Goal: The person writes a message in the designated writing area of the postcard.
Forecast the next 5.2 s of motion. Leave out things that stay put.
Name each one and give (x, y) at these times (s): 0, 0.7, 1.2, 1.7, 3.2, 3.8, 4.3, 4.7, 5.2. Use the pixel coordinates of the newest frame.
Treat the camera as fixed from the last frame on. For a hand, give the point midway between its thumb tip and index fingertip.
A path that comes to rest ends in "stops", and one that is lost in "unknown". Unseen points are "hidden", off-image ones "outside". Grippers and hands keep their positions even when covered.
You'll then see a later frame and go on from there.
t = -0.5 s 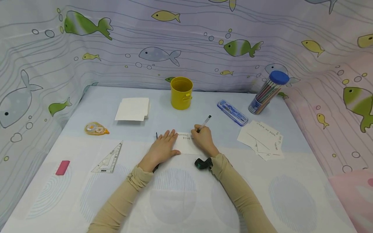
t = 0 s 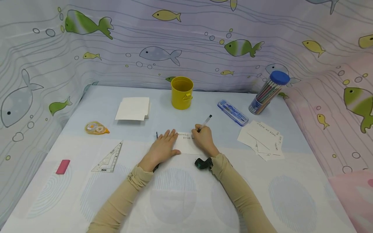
clear pen with black grip: (204, 124) (204, 124) (204, 123) (204, 123) (204, 122) (211, 124) (219, 125) (223, 128) (226, 130)
right hand: (194, 133) (194, 133) (194, 133) (195, 132) (195, 133) (197, 132) (202, 127) (208, 127) (210, 125)

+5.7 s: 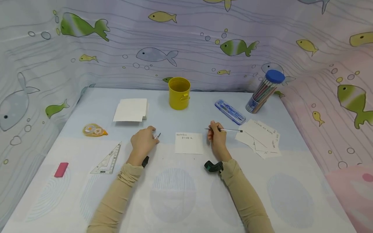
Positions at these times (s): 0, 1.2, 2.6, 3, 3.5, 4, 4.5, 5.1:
clear pen with black grip: (224, 130) (222, 130) (211, 132) (207, 133) (205, 134) stops
pen cap with black clip: (158, 136) (170, 135) (185, 132) (188, 133) (187, 133) (186, 133) (188, 136) (190, 137)
left hand: (152, 136) (165, 135) (182, 131) (184, 133) (184, 133) (183, 133) (185, 136) (188, 138)
right hand: (208, 125) (207, 125) (197, 129) (193, 132) (192, 133) (193, 131) stops

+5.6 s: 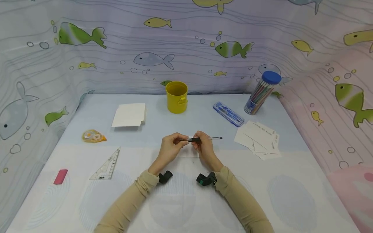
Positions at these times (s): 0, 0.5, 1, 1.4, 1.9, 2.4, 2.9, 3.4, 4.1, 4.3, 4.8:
clear pen with black grip: (203, 139) (205, 139) (203, 137) (205, 135) (210, 132) (215, 131) (221, 135) (220, 137) (217, 137) (215, 138) (213, 141)
pen cap with black clip: (188, 140) (190, 140) (185, 137) (189, 133) (194, 127) (199, 125) (208, 128) (210, 131) (213, 127) stops
left hand: (185, 141) (186, 141) (183, 138) (179, 131) (175, 129) (173, 128) (171, 129) (173, 132) (175, 140) (175, 141) (174, 143)
right hand: (193, 136) (193, 136) (189, 133) (193, 129) (199, 124) (202, 124) (207, 130) (207, 133) (206, 136) (204, 140) (202, 145)

